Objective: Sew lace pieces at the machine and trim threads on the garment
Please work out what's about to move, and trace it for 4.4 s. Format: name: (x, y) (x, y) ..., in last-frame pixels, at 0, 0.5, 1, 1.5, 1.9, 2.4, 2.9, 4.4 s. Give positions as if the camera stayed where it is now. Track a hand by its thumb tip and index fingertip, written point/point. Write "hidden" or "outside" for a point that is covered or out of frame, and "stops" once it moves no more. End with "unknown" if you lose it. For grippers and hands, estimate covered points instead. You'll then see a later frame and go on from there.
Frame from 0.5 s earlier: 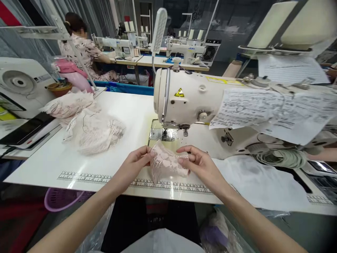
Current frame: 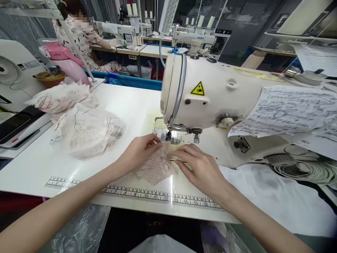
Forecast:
small pale pink lace piece: (157, 165) (154, 161) (165, 157) (168, 154) (168, 154) (167, 153) (169, 150) (167, 145)
left hand: (162, 144)/(160, 146) (150, 124)/(150, 126) (163, 151)/(169, 140) (164, 146)/(168, 139) (166, 148)/(170, 142) (163, 149)/(171, 143) (165, 147)/(171, 141) (164, 146)/(171, 141)
right hand: (180, 158)/(170, 156) (177, 153)/(166, 152) (184, 150)/(170, 146) (187, 148)/(173, 142) (186, 147)/(173, 142) (186, 149)/(173, 145) (187, 148)/(173, 143) (188, 148)/(173, 143)

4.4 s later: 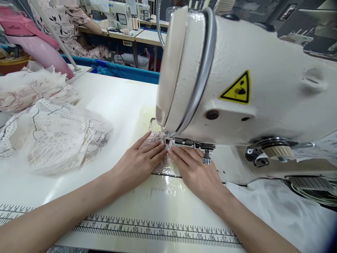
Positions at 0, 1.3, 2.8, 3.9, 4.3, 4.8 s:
small pale pink lace piece: (163, 156) (155, 140) (160, 140) (163, 146) (162, 147) (162, 142)
left hand: (160, 158)/(168, 151) (160, 161)/(168, 153) (160, 156)/(159, 147) (161, 156)/(162, 146) (161, 157)/(160, 149) (160, 146)/(162, 152)
right hand: (190, 162)/(171, 152) (182, 161)/(167, 155) (182, 155)/(167, 149) (186, 158)/(171, 145) unknown

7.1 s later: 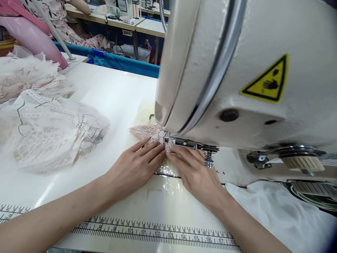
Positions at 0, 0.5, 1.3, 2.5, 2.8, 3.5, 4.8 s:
small pale pink lace piece: (154, 136) (153, 134) (153, 128) (149, 125) (150, 125) (150, 125) (147, 165)
left hand: (158, 161)/(166, 151) (158, 159)/(166, 150) (159, 153)/(164, 143) (157, 152)/(163, 140) (156, 151)/(162, 137) (155, 153)/(161, 137) (151, 137)/(143, 143)
right hand: (184, 160)/(168, 155) (184, 161)/(167, 152) (181, 160)/(166, 147) (182, 158)/(168, 147) (182, 156)/(171, 146) (184, 154)/(175, 145) (201, 155)/(199, 157)

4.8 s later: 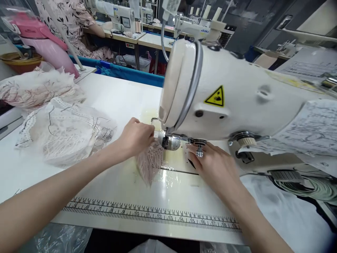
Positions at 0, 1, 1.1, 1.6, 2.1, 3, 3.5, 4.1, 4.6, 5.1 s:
small pale pink lace piece: (150, 160) (138, 179) (138, 179) (145, 242) outside outside outside outside outside outside
green thread snips: hidden (158, 149) (157, 149) (190, 209) outside outside outside outside outside outside
left hand: (153, 136)/(147, 142) (151, 149)/(146, 155) (150, 148)/(147, 155) (165, 211)/(162, 218) outside outside outside outside outside outside
right hand: (196, 151)/(194, 153) (176, 156)/(163, 150) (176, 155)/(162, 151) (169, 207)/(169, 204) outside outside outside outside outside outside

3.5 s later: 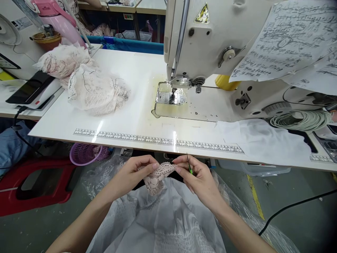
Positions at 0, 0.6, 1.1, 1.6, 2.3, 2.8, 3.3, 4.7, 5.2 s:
small pale pink lace piece: (157, 176) (157, 175) (157, 171) (155, 168) stops
left hand: (159, 163)/(158, 173) (158, 162)/(156, 172) (157, 161)/(159, 165) (153, 162)/(157, 160) (148, 159)/(154, 156) (145, 157)/(154, 153) (144, 157)/(154, 153) (144, 156)/(152, 151) (144, 156)/(151, 151)

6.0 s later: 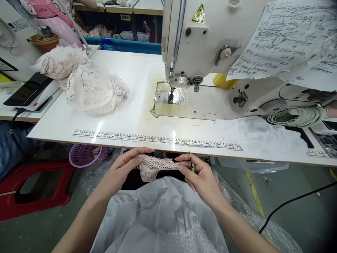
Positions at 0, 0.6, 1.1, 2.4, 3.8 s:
small pale pink lace piece: (155, 167) (155, 165) (156, 167) (166, 168) (165, 168)
green thread snips: (192, 166) (192, 167) (193, 167) (202, 176) (201, 183)
left hand: (144, 155)/(151, 150) (144, 153)/(150, 150) (144, 154)/(151, 150) (149, 170)/(157, 179) (144, 168)/(154, 179)
right hand: (179, 162)/(176, 161) (178, 163)/(176, 161) (179, 163)/(176, 162) (186, 169)/(185, 178) (189, 173)/(182, 180)

